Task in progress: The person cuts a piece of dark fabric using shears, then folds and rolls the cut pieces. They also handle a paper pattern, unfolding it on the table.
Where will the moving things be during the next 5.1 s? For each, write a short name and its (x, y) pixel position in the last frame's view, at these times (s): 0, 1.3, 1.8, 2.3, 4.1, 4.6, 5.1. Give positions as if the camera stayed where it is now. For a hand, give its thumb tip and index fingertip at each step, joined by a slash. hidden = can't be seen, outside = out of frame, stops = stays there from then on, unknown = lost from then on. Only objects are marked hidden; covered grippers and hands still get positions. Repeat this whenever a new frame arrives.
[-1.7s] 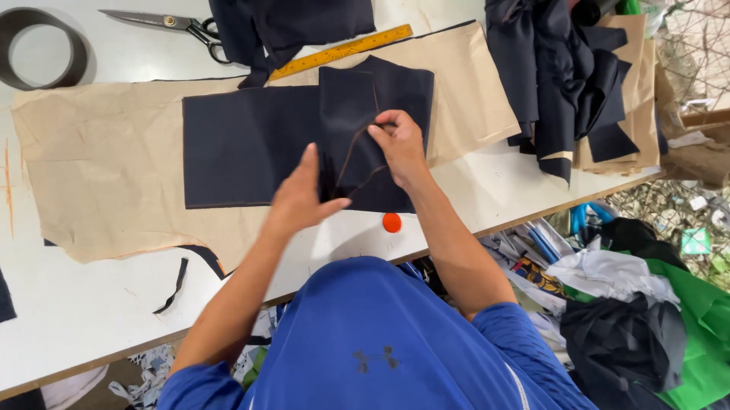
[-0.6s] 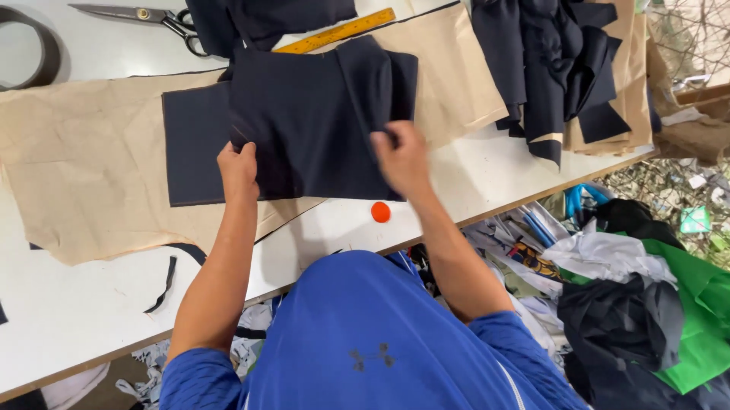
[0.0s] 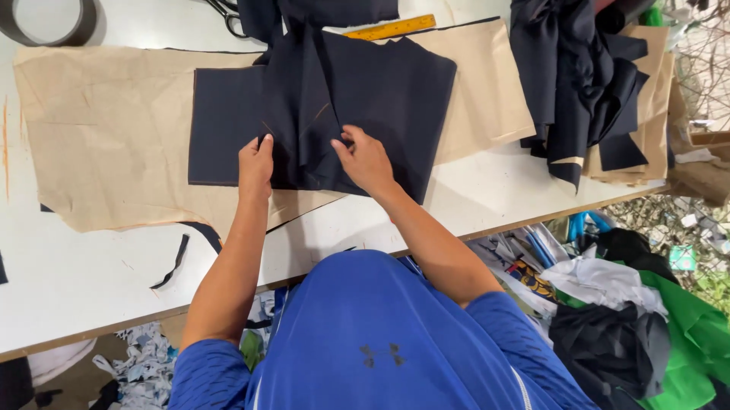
long dark trouser panel: (319, 120) (414, 66) (384, 43) (274, 188) (290, 150) stops
wide dark fabric piece: (342, 11) (342, 11) (342, 11) (342, 11) outside (184, 56) outside
left hand: (266, 138)/(267, 137) (29, 73)/(15, 85) unknown
right hand: (334, 142)/(344, 127) (394, 95)/(414, 74) (451, 71)/(453, 72) (527, 81)/(521, 75) (414, 108)/(431, 80) stops

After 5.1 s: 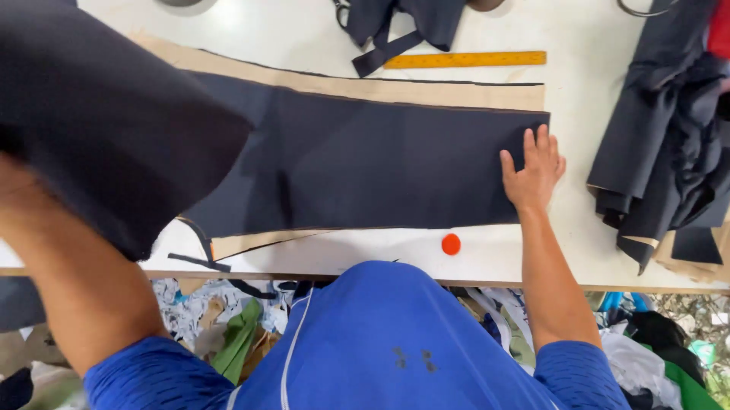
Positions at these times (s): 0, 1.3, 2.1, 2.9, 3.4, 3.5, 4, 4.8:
wide dark fabric piece: (114, 125) (253, 159) (218, 154) stops
long dark fabric strip: (386, 54) (680, 108) (581, 145) (572, 154) stops
small dark fabric piece: (428, 17) (428, 17) (428, 17) outside (225, 63) (173, 194) (299, 164) (299, 145)
bunch of dark fabric cuttings: (371, 17) (371, 17) (371, 17) (371, 17) (371, 17) (371, 17) (371, 17) outside
left hand: (83, 90)/(71, 60) (300, 151)/(277, 132) (335, 147)/(327, 121) (314, 158)/(299, 128) (316, 155)/(301, 127) (314, 158)/(299, 134) (288, 192)/(286, 195) (315, 149)/(300, 119)
right hand: (503, 151)/(528, 130) outside (670, 125)/(670, 135) (428, 1)/outside outside (276, 74)/(276, 8) (363, 176)/(360, 152) outside

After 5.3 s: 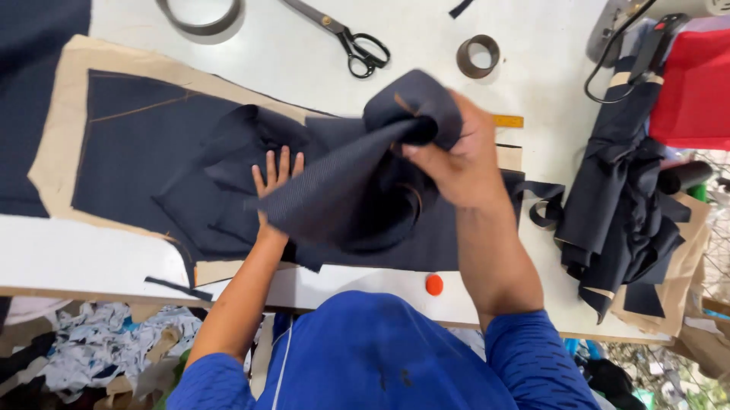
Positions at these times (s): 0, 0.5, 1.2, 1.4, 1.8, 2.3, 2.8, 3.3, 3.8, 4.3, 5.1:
long dark trouser panel: (143, 154) (143, 154) (143, 154) (143, 154) (143, 154) (143, 154) (422, 248) (433, 237) (389, 224) (352, 240) (309, 269)
brown paper trouser pattern: (268, 105) (268, 105) (268, 105) (268, 105) (268, 105) (268, 105) (268, 105) (268, 105) (364, 150) (339, 141) (190, 241)
bunch of dark fabric cuttings: (371, 171) (306, 182) (307, 184) (318, 178) (286, 188) stops
left hand: (306, 186)/(301, 155) (308, 205)/(289, 168) (298, 255)/(302, 244) (293, 190)/(296, 182) (313, 207)/(303, 184) (304, 196)/(300, 181) (309, 198)/(296, 178) (350, 203)/(333, 182) (345, 201)/(331, 179) (322, 201)/(322, 175) (344, 285)/(341, 255)
right hand: (390, 148)/(409, 119) (337, 181)/(338, 169) (346, 172)/(360, 149) (340, 174)/(352, 154) (444, 215)/(456, 201) (505, 261)/(509, 257) (480, 251)/(489, 248) (500, 256)/(494, 251) (381, 234)/(373, 202) (393, 245)/(379, 239) (334, 239)/(338, 240)

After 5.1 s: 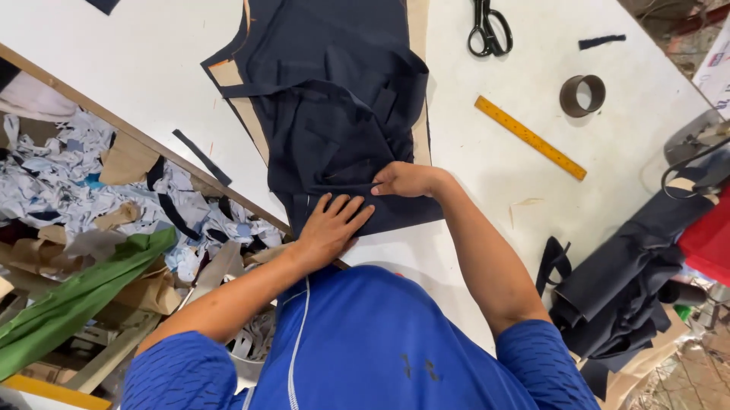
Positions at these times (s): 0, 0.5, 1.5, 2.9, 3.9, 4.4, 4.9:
long dark trouser panel: (354, 199) (350, 213) (347, 187) (379, 121) (362, 167) (369, 164) (411, 169)
brown paper trouser pattern: (245, 114) (239, 122) (246, 120) (436, 106) (377, 99) (372, 110) (430, 60)
wide dark fabric piece: (336, 68) (335, 90) (339, 91) (336, 120) hidden hidden hidden
left hand: (356, 237)/(373, 207) (348, 209)/(353, 203) (342, 226)/(362, 181) (345, 196)/(373, 156) (352, 215)/(369, 170) (355, 200)/(373, 158) (395, 187)/(388, 159)
right hand: (372, 189)/(372, 193) (360, 212)/(356, 196) (361, 193)/(355, 173) (363, 190)/(376, 148) (373, 200)/(377, 167) (367, 199)/(379, 153) (405, 178)/(388, 169)

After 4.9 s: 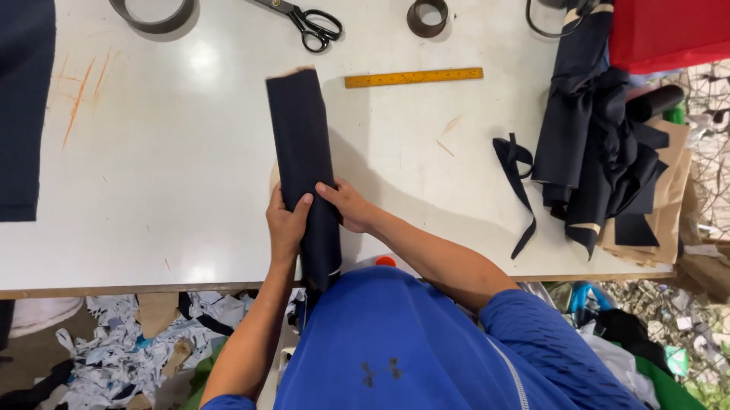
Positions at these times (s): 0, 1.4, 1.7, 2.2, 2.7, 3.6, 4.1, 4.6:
long dark trouser panel: (305, 171) (350, 193) (341, 249) (269, 241) (273, 193) (389, 216) stops
long dark fabric strip: (517, 180) (517, 180) (448, 179) (310, 159) (343, 193) (336, 188) (372, 216) (386, 218)
left hand: (308, 193)/(291, 175) (319, 213)/(318, 199) (323, 263)/(272, 236) (273, 236)/(254, 230) (281, 174)/(262, 165) (309, 165)/(308, 142) (352, 210)/(354, 215) (373, 214)/(376, 235)
right hand: (311, 181)/(303, 181) (483, 161)/(486, 145) (398, 180)/(401, 158) (333, 199)/(338, 200) (423, 215)/(416, 218) (423, 233)/(411, 229) (393, 249)/(387, 249) (381, 207)/(363, 209)

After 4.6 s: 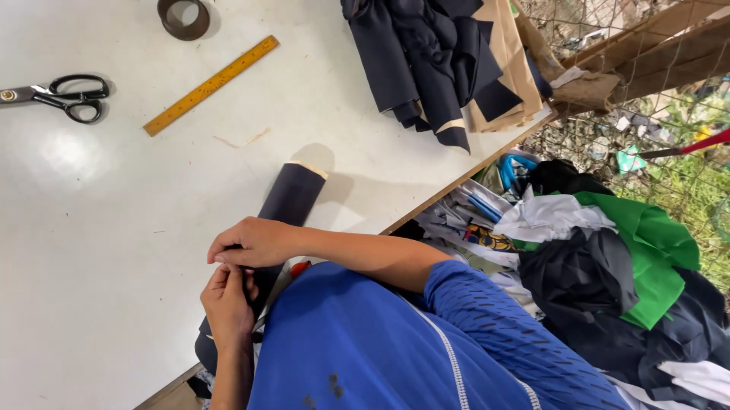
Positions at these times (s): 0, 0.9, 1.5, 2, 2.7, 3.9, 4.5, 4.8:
long dark trouser panel: (268, 245) (268, 245) (268, 245) (224, 268) (217, 277) (220, 278) (206, 287) (205, 287)
long dark fabric strip: (237, 260) (245, 251) (238, 267) (229, 266) (234, 267) (226, 268) (192, 277) (219, 279)
left hand: (231, 259)/(247, 275) (235, 266)/(252, 297) (243, 285)/(236, 302) (246, 269)/(252, 290) (238, 292)/(229, 290) (255, 271)/(236, 267) (186, 283)/(205, 286) (244, 297)/(252, 302)
right hand: (221, 256)/(211, 266) (236, 252)/(250, 266) (258, 277)/(220, 281) (243, 279)/(230, 287) (246, 259)/(253, 267) (235, 256)/(238, 260) (233, 259)/(228, 263) (201, 254)/(208, 268)

